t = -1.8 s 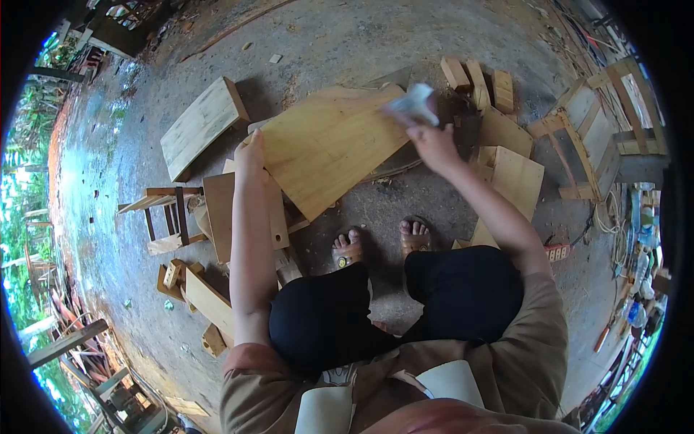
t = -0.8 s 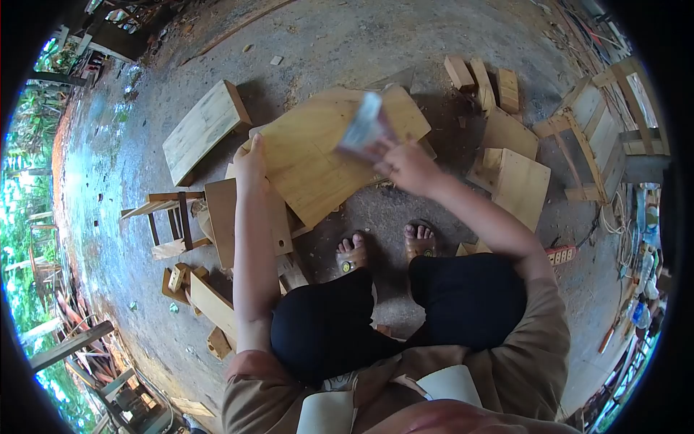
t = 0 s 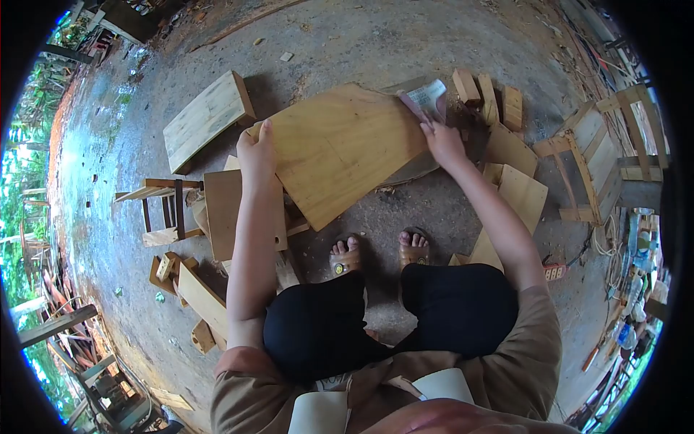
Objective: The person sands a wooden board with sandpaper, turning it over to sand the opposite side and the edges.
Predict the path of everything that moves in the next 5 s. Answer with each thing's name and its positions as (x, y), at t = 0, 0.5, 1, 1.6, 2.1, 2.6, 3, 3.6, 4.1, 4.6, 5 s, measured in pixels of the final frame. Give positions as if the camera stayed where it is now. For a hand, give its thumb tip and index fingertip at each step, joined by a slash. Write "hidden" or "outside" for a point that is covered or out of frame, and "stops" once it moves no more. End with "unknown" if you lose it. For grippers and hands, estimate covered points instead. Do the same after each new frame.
yellow wooden board with notched end: (338, 146) (351, 143) (352, 141) (352, 122) (370, 117) (375, 132) (371, 149) (359, 149) (345, 145) stops
folded sandpaper sheet: (424, 102) (421, 94) (420, 88) (457, 84) (473, 77) (451, 100) (450, 111) (457, 117) (392, 130) (380, 141) (391, 127)
left hand: (267, 121)/(269, 124) (291, 120)/(288, 124) (289, 119)/(286, 122) (280, 103)/(286, 101) (302, 124)/(296, 130) (309, 156)/(307, 150) (282, 146)/(286, 143) (301, 163)/(307, 165) (310, 173)/(309, 174) (314, 176)/(312, 179) (308, 175)/(309, 177)
right hand: (424, 127)/(423, 122) (419, 120)/(421, 114) (427, 112)/(430, 110) (461, 92)/(457, 99) (484, 88)/(477, 87) (476, 104)/(469, 103) (470, 121)/(463, 120) (461, 133)/(460, 129) (392, 161)/(372, 151) (393, 173)/(373, 168) (401, 157)/(382, 151)

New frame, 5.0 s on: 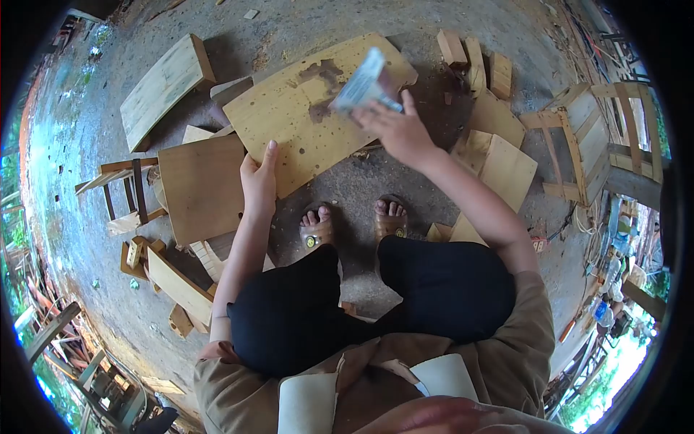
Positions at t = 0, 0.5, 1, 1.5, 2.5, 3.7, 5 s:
folded sandpaper sheet: (369, 86) (451, 57) (421, 58) (386, 66) (405, 54) (380, 65) (375, 55)
left hand: (271, 143)/(272, 145) (273, 146)/(273, 148) (273, 143)/(271, 141) (277, 144)/(272, 141) (280, 142)/(272, 138) (283, 154)/(277, 149) (287, 154)/(282, 152)
right hand: (380, 121)/(357, 113) (447, 74)/(447, 61) (425, 81)/(420, 71) (404, 98)/(390, 84) (411, 86)/(405, 70) (390, 97)/(377, 86) (386, 88)/(373, 74)

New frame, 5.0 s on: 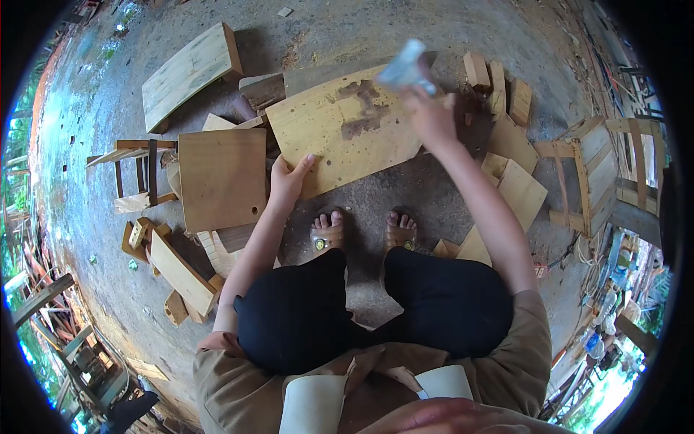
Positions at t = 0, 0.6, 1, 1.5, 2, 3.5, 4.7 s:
yellow wooden board with notched end: (347, 127) (348, 127) (349, 126) (353, 123) (351, 121) (362, 110) (373, 122)
folded sandpaper sheet: (407, 69) (367, 84) (361, 77) (449, 65) (472, 73) (477, 66) (489, 82)
left hand: (311, 155)/(306, 152) (311, 155)/(305, 152) (311, 155)/(306, 152) (311, 156)/(305, 152) (308, 156)/(301, 146) (295, 141)/(280, 130) (357, 181)/(377, 165)
right hand: (414, 103)/(403, 87) (397, 108)/(377, 96) (390, 104)/(368, 95) (453, 84)/(454, 81) (484, 83)/(481, 81) (466, 85)/(459, 69) (515, 91)/(504, 89)

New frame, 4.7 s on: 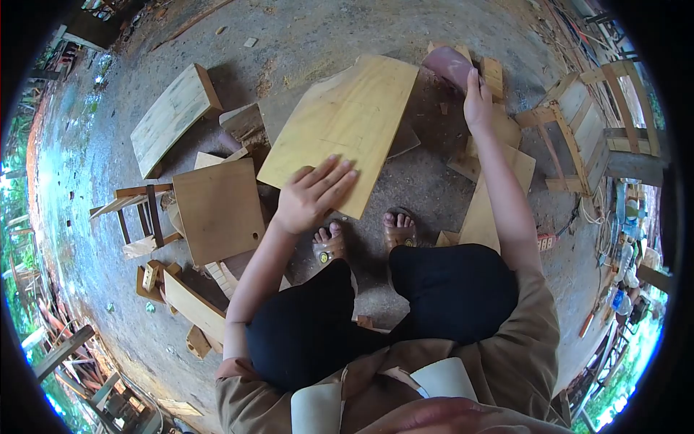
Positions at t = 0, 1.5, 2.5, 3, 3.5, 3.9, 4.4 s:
folded sandpaper sheet: (449, 67) (378, 91) (382, 79) (381, 65) (375, 66) (337, 68) (376, 47)
right hand: (475, 69)/(466, 70) (378, 117)/(367, 111) (381, 109)/(373, 98) (378, 96)/(375, 84) (376, 94)/(368, 84) (353, 85)/(346, 77) (383, 71)/(379, 59)

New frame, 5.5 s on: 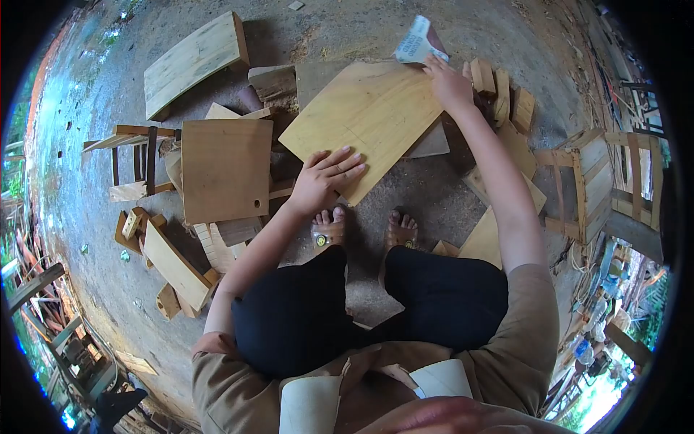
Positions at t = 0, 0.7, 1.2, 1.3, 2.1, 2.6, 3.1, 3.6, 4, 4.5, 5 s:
yellow wooden board with notched end: (365, 123) (367, 119) (374, 116) (377, 106) (364, 127) stops
folded sandpaper sheet: (420, 43) (483, 77) (474, 98) (475, 100) (479, 91) (398, 114) (386, 129) (381, 118) (362, 120) (372, 97) (361, 94)
left hand: (339, 182)/(363, 168) (336, 182)/(363, 166) (343, 175)/(363, 160) (336, 159)/(359, 139) (292, 129)/(296, 127) (295, 138)/(297, 134) stops
right hand: (427, 70)/(426, 59) (481, 91)/(482, 88) (480, 111)/(481, 112) (482, 113)/(483, 109) (487, 103)/(485, 101) (413, 147)/(400, 133) (411, 158)/(394, 147) (411, 143)/(399, 131) (392, 147)/(375, 138) (390, 129)/(382, 116) (388, 118)/(382, 109)

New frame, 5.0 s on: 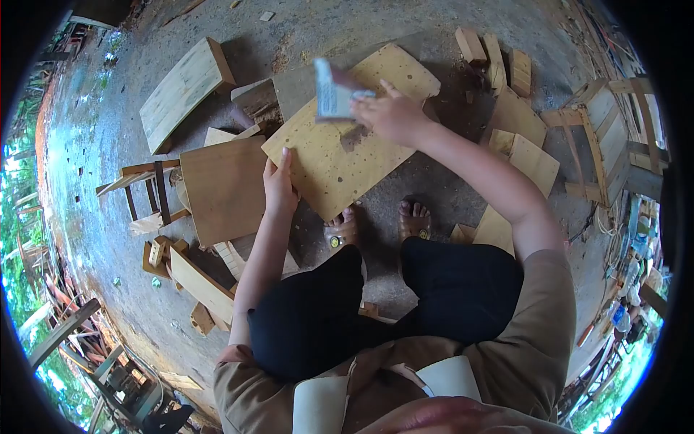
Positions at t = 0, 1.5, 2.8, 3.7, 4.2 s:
yellow wooden board with notched end: (349, 129) (345, 114) (385, 76) (348, 72) (338, 90)
folded sandpaper sheet: (339, 92) (399, 42) (420, 31) (431, 77) (468, 52)
left hand: (285, 150)/(287, 145) (377, 122)/(318, 101) (440, 89)/(358, 75) (323, 48)/(273, 43) (268, 25)/(249, 49)
right hand: (371, 110)/(365, 102) (443, 60)/(417, 50) (488, 54)/(444, 52) (455, 77)/(448, 90) (495, 63)/(475, 64)

